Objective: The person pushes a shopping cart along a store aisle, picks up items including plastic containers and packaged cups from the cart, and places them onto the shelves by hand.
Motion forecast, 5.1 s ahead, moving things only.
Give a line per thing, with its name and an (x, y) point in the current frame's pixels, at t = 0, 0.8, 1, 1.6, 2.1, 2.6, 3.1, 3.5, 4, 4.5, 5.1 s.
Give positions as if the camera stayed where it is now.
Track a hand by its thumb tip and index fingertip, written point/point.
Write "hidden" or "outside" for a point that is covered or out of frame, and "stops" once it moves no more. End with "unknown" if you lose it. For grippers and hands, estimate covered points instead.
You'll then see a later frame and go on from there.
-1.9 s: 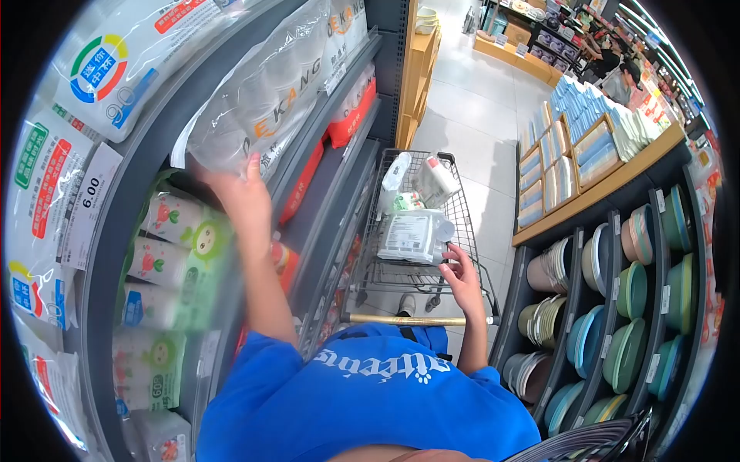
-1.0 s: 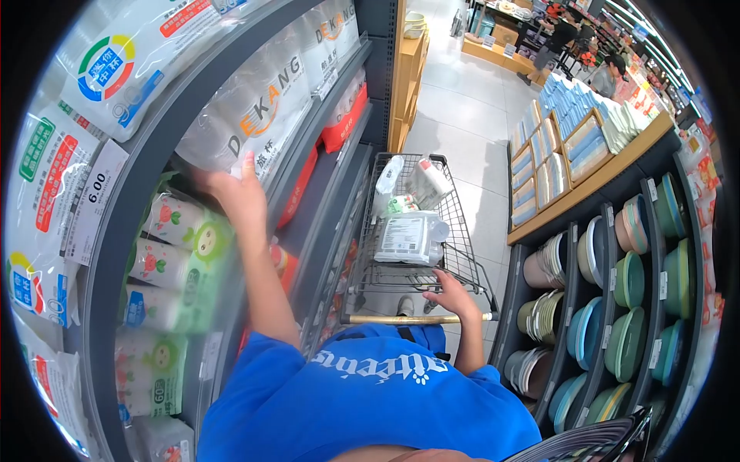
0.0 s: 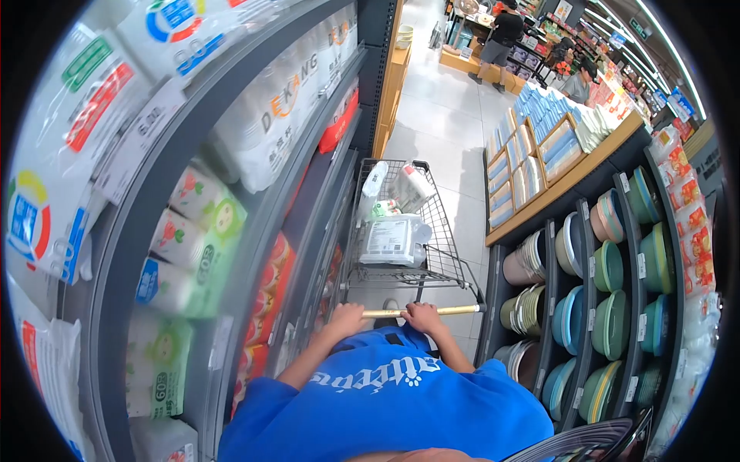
wire shopping cart: (407, 240) (400, 286) (401, 300) (383, 345) (390, 389) (390, 389) (390, 389) (391, 340) (394, 335) (390, 340) (375, 359)
left hand: (366, 323)/(360, 313) (338, 350)/(338, 345) (331, 363)/(331, 358) (324, 408)/(323, 397) unknown
right hand: (402, 315)/(408, 311) (439, 357)/(444, 345) (428, 376)/(436, 360) (405, 416)/(411, 406) outside outside (460, 391)/(476, 375) (439, 394)/(458, 379) (444, 393)/(457, 380) (447, 393)/(457, 380) (441, 409)/(442, 409)

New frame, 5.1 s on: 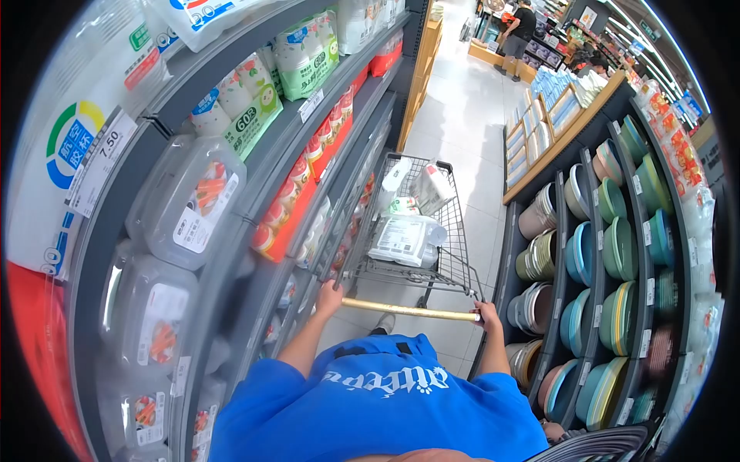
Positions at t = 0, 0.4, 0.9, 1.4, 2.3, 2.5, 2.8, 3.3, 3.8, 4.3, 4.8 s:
wire shopping cart: (416, 233) (400, 249) (392, 268) (393, 289) (391, 318) (386, 316) (384, 320) (380, 312) (389, 297) (396, 282) (402, 260)
left hand: (340, 285)/(336, 285) (319, 289)/(320, 289) (312, 298)/(314, 302) (313, 332)/(307, 328) (308, 371)/(306, 363) (308, 375)/(305, 361) (317, 378)/(315, 357) (314, 370)/(314, 352) (325, 359)/(324, 342) (332, 349)/(331, 332) (338, 326)/(338, 310)
right hand: (475, 301)/(475, 304) (455, 323)/(456, 328) (448, 340)/(446, 346) (447, 357)/(444, 365) (444, 387)/(446, 391) (442, 387)/(445, 389) (430, 386)/(452, 363) (427, 377)/(441, 364) (440, 360)/(449, 354) (445, 350)/(453, 343) (451, 329)/(458, 324)

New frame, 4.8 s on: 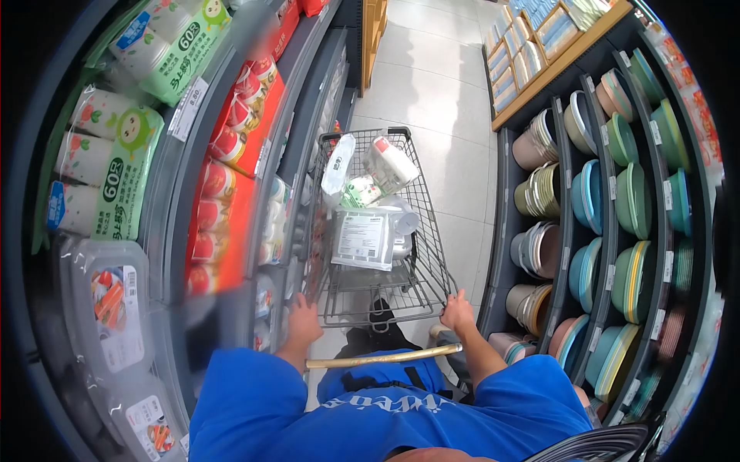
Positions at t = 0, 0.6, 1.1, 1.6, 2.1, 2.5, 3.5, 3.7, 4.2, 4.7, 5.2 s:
wire shopping cart: (376, 237) (380, 220) (384, 212) (386, 200) (385, 189) (387, 184) (400, 139) (401, 133) (407, 128) (410, 120) (413, 109)
left hand: (314, 327)/(311, 309) (318, 312)/(316, 294) (320, 302)/(317, 286) (322, 286)/(320, 270) (324, 273)/(322, 257) (323, 268)/(321, 251) (341, 217)/(337, 202) (345, 209)/(341, 193) (349, 201)/(346, 185) (358, 193)/(351, 179) (362, 174)/(355, 161)
right hand: (444, 311)/(452, 302) (446, 298)/(455, 288) (449, 285)/(457, 277) (453, 269)/(461, 262) (456, 256)/(463, 248) (456, 252)/(463, 244) (472, 204)/(478, 198) (475, 197)/(481, 192) (479, 194)/(485, 189) (484, 185)/(489, 180) (485, 175)/(490, 170)

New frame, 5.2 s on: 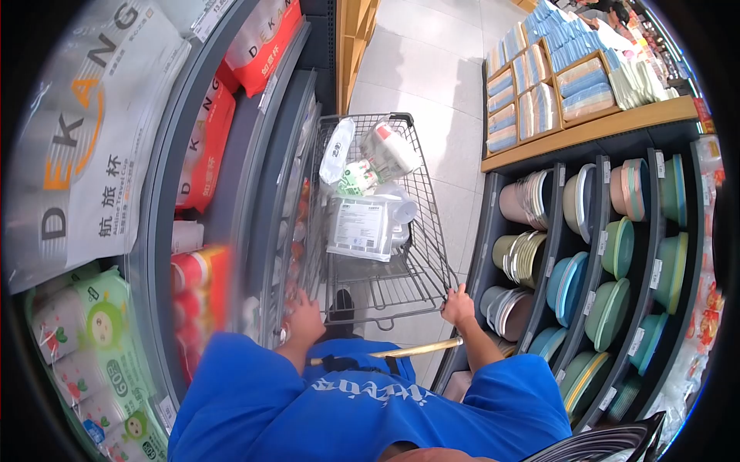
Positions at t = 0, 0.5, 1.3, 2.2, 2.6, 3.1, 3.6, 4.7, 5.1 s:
wire shopping cart: (376, 229) (380, 212) (381, 181) (381, 167) (376, 172) (369, 177) (369, 199) (291, 263) (291, 263)
white pack of multicolored paper cups: (390, 151) (390, 151) (390, 151) (390, 151) (391, 86) (372, 112) (362, 198) (268, 389) (255, 390)
left hand: (318, 323)/(312, 306) (320, 305)/(314, 287) (324, 279)/(319, 262) (320, 266)/(318, 250) (321, 263)/(317, 249) (318, 268)/(314, 252) (327, 261)/(317, 239) (266, 365)/(251, 318) (265, 353)/(242, 343)
right hand: (444, 305)/(452, 297) (448, 289)/(456, 281) (456, 256)/(462, 249) (453, 251)/(461, 237) (400, 112)/(406, 92) (389, 148)/(396, 129) (418, 229)/(426, 206) (376, 327)/(373, 274) (353, 306)/(351, 270)

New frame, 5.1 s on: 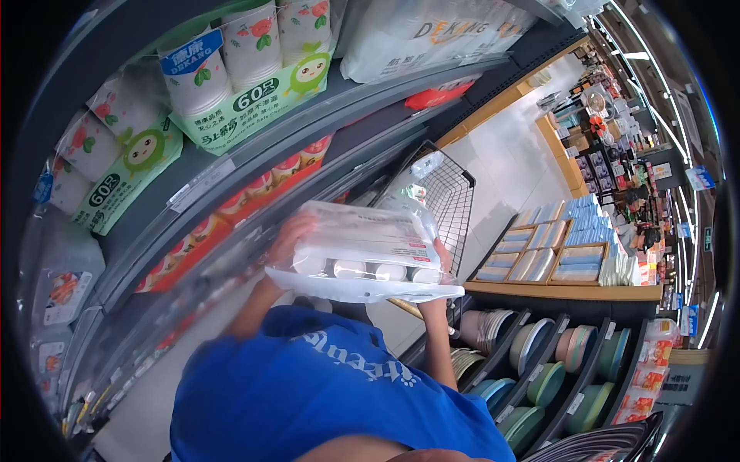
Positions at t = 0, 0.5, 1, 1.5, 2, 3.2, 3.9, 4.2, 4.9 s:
wire shopping cart: (432, 208) (432, 208) (405, 233) (409, 234) (421, 232) (417, 247) (407, 271) (395, 294) (356, 332)
white pack of multicolored paper cups: (364, 252) (316, 229) (311, 205) (290, 208) stops
left hand: (319, 251)/(313, 226) (289, 246)/(274, 232) (278, 226)/(275, 218) (275, 209)/(262, 205) (346, 236)/(338, 225) (347, 274)/(335, 269) (329, 282)/(317, 277) (311, 294)/(305, 290) (269, 327)/(260, 313)
right hand: (411, 269)/(437, 243) (389, 288)/(402, 261) (410, 325)/(425, 305) (419, 324)/(420, 314) (424, 320)/(421, 313) (392, 342)/(392, 334) (382, 351)/(381, 348) (366, 365)/(366, 362) (326, 401)/(329, 396)

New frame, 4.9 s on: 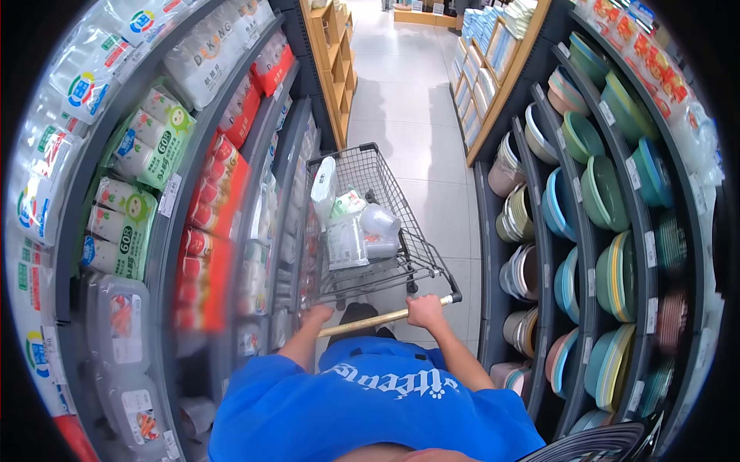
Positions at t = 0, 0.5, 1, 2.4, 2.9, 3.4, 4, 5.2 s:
wire shopping cart: (372, 233) (369, 255) (350, 278) (331, 318) (325, 324) (325, 325) (320, 326) (332, 308)
left hand: (333, 309)/(321, 309) (338, 334)/(330, 330) (320, 347)/(311, 343) (304, 378)/(296, 364) stops
right hand: (413, 313)/(413, 308) (417, 338)/(417, 333) (389, 367)/(390, 361) (364, 412)/(359, 403) (368, 419)/(361, 410) (367, 419)/(361, 410) (367, 416)/(365, 408) (367, 396)/(369, 390)

